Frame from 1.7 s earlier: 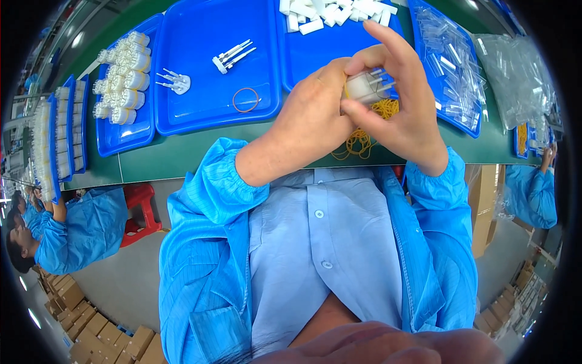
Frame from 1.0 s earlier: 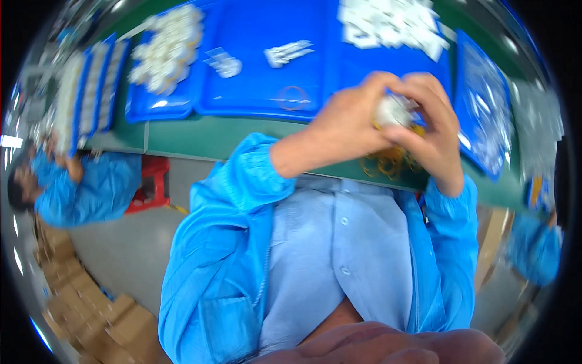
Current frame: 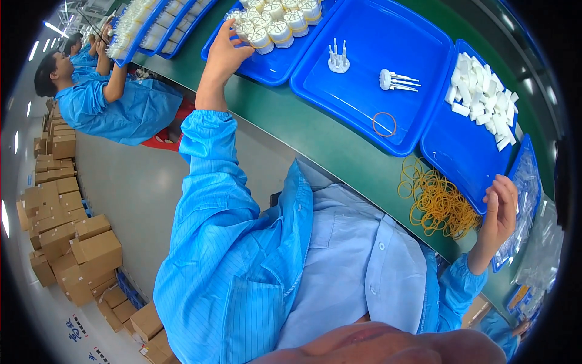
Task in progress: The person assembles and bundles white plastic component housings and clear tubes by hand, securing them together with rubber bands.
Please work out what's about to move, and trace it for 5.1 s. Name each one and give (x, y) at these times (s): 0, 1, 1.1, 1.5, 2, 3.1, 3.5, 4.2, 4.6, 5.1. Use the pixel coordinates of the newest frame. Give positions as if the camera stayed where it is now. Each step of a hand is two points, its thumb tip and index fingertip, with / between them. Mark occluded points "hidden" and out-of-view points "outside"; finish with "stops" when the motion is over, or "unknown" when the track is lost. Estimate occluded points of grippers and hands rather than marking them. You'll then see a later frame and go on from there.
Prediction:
white round base with prongs: (338, 60) (338, 59) (345, 59) (370, 45) (484, 139) (480, 148) (476, 151) (473, 114) (474, 133) (470, 125)
white plastic housing: (457, 107) (457, 107) (457, 107) (455, 108) (500, 158) (486, 163) (476, 162) (462, 114) (468, 136) (468, 132)
left hand: (255, 47)/(234, 22) (332, 66)/(322, 57) (339, 66)/(330, 56) (357, 55)/(353, 41) (463, 148)/(477, 122) (462, 160)/(472, 128) (460, 162)/(472, 133) (454, 113)/(454, 86) (459, 136)/(464, 110) (457, 134)/(462, 109)
right hand: (494, 193)/(494, 182) (505, 195)/(507, 189) (501, 175)/(503, 168) (461, 109)/(461, 100) (501, 164)/(502, 149) (496, 175)/(496, 159) (487, 171)/(485, 160) (520, 173)/(522, 165) (496, 132)/(495, 123) (488, 138)/(490, 131)

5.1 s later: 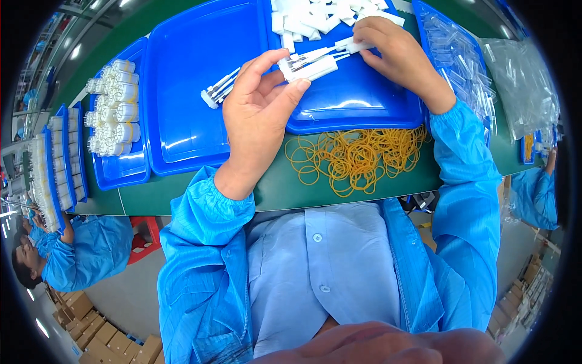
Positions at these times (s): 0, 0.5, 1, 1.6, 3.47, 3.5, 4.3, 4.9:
white round base with prongs: (302, 67) (322, 80) (326, 87) (336, 94) (305, 71) (308, 73) (315, 77) (335, 91)
white plastic housing: (316, 70) (336, 86) (344, 90) (348, 99) hidden hidden hidden hidden
white plastic housing: (361, 45) (382, 70) (390, 67) (373, 85) (318, 77) (321, 78) (330, 81) hidden
white plastic housing: hidden (353, 52) (353, 52) (353, 52) (366, 56) (371, 56) (387, 65) (365, 84)
left hand: (305, 85)/(290, 54) (319, 101)/(312, 64) (322, 105)/(319, 72) (334, 113)/(326, 77) (308, 90)/(291, 56) (309, 91)/(292, 57) (318, 101)/(299, 64) (331, 113)/(318, 80)
right hand: (364, 45)/(359, 36) (389, 80)/(393, 69) (399, 66)/(392, 53) (391, 73)/(377, 63) (378, 63)/(377, 57) (381, 63)/(381, 57) (403, 65)/(394, 55) (381, 86)/(373, 71)

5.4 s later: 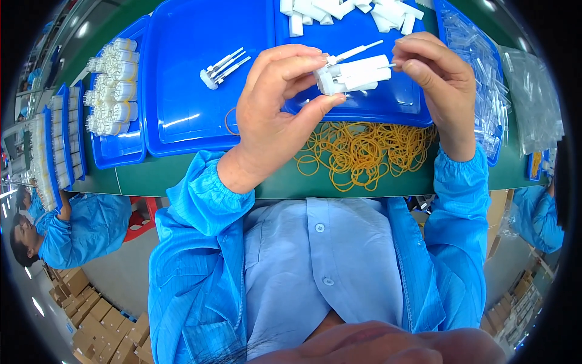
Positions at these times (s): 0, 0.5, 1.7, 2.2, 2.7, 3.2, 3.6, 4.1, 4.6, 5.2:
white plastic housing: (366, 71) (355, 81) hidden hidden hidden hidden hidden hidden hidden hidden
white plastic housing: hidden hidden (397, 62) (392, 60) (395, 65) (392, 70) (393, 73) (393, 73) (394, 73) (374, 77)
right hand: (407, 66)/(398, 46) (386, 81)/(382, 71) (412, 60)/(401, 48) (405, 66)/(396, 54) (411, 62)/(406, 41) (414, 67)/(406, 47) (415, 66)/(408, 51) (415, 66)/(407, 53) (407, 69)/(400, 51) (402, 72)/(386, 55)

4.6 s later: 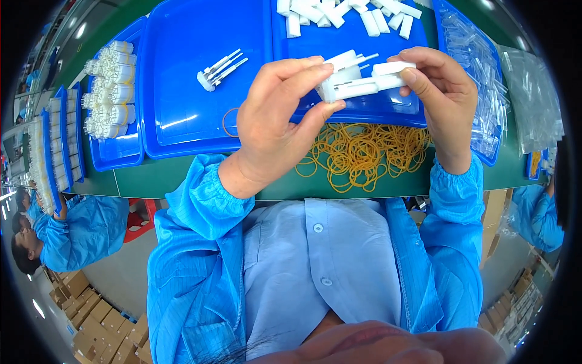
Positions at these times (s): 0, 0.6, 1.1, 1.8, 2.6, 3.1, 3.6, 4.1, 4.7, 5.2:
white round base with prongs: (338, 80) (340, 81) (346, 87) (316, 55) (335, 68) (337, 74) (338, 75) (341, 78) (342, 78) (348, 78)
white plastic housing: (393, 75) (373, 80) (362, 88) (322, 61) hidden hidden hidden hidden hidden hidden
white plastic housing: hidden hidden hidden hidden (398, 60) (397, 60) (390, 69) (378, 77) (364, 82) (359, 83)
left hand: (327, 101)/(325, 67) (331, 103)/(328, 68) (335, 107)/(335, 71) (314, 82)/(297, 44) (326, 94)/(316, 55) (329, 100)/(319, 59) (332, 98)/(319, 57) (334, 103)/(326, 65) (326, 100)/(326, 60) (329, 107)/(331, 71)
right hand: (407, 71)/(400, 53) (401, 74)/(386, 57) (391, 88)/(384, 75) (374, 27)/(379, 17) (410, 61)/(405, 36) (419, 64)/(421, 47) (408, 68)/(410, 55) (403, 73)/(400, 59) (391, 80)/(382, 69) (387, 78)/(382, 66)

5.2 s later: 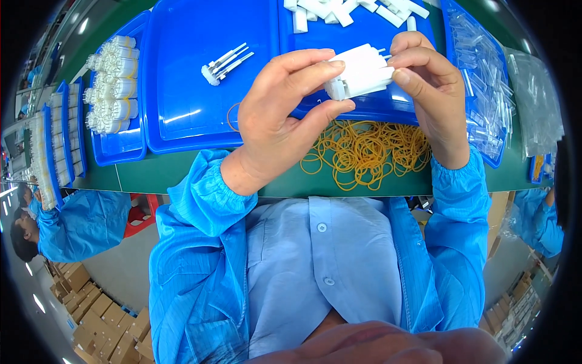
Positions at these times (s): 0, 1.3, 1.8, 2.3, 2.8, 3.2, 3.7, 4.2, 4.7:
white round base with prongs: (356, 75) (337, 66) (341, 72) stops
clear plastic tube: hidden (465, 82) (467, 78) (411, 58) (410, 63) (399, 69) (395, 67) (395, 70) (393, 74)
left hand: (336, 104)/(340, 67) (328, 85)/(317, 44) (333, 97)/(326, 49) (334, 90)/(325, 43) (332, 91)/(329, 48) (335, 95)/(331, 50) (337, 95)/(330, 53) (334, 92)/(337, 57) (331, 89)/(339, 66)
right hand: (397, 76)/(391, 63) (466, 88)/(470, 82) (473, 85)/(472, 69) (429, 64)/(421, 40) (427, 70)/(421, 47) (416, 78)/(409, 53) (407, 84)/(405, 55) (403, 88)/(406, 59) (401, 88)/(402, 62)

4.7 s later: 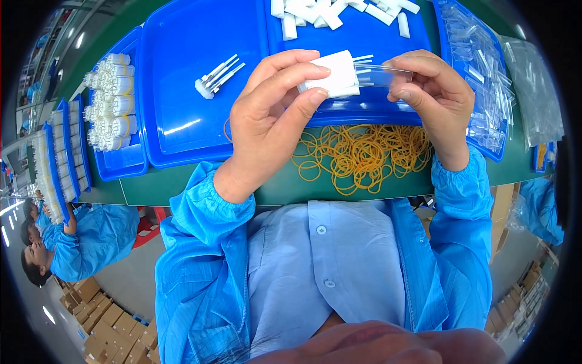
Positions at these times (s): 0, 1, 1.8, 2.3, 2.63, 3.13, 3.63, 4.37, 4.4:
white round base with prongs: (331, 76) (332, 79) (330, 79) (325, 83) (334, 92) (340, 94) (324, 85) (325, 68) (323, 67)
clear plastic tube: (385, 76) (379, 78) (366, 54) (343, 46) (344, 58) (349, 61) hidden hidden hidden
left hand: (322, 97)/(328, 73) (327, 98)/(332, 78) (329, 94)/(313, 59) (325, 89)/(304, 66) (322, 86)/(317, 71) (319, 87)/(319, 75) (319, 93)/(308, 67) (316, 82)/(307, 46) (315, 80)/(307, 45)
right hand: (395, 89)/(393, 63) (397, 80)/(391, 60) (386, 52)/(387, 30) (343, 92)/(347, 25) (311, 93)/(343, 23) (337, 114)/(340, 38) (330, 112)/(327, 64) (455, 65)/(457, 52) (456, 65)/(457, 53)

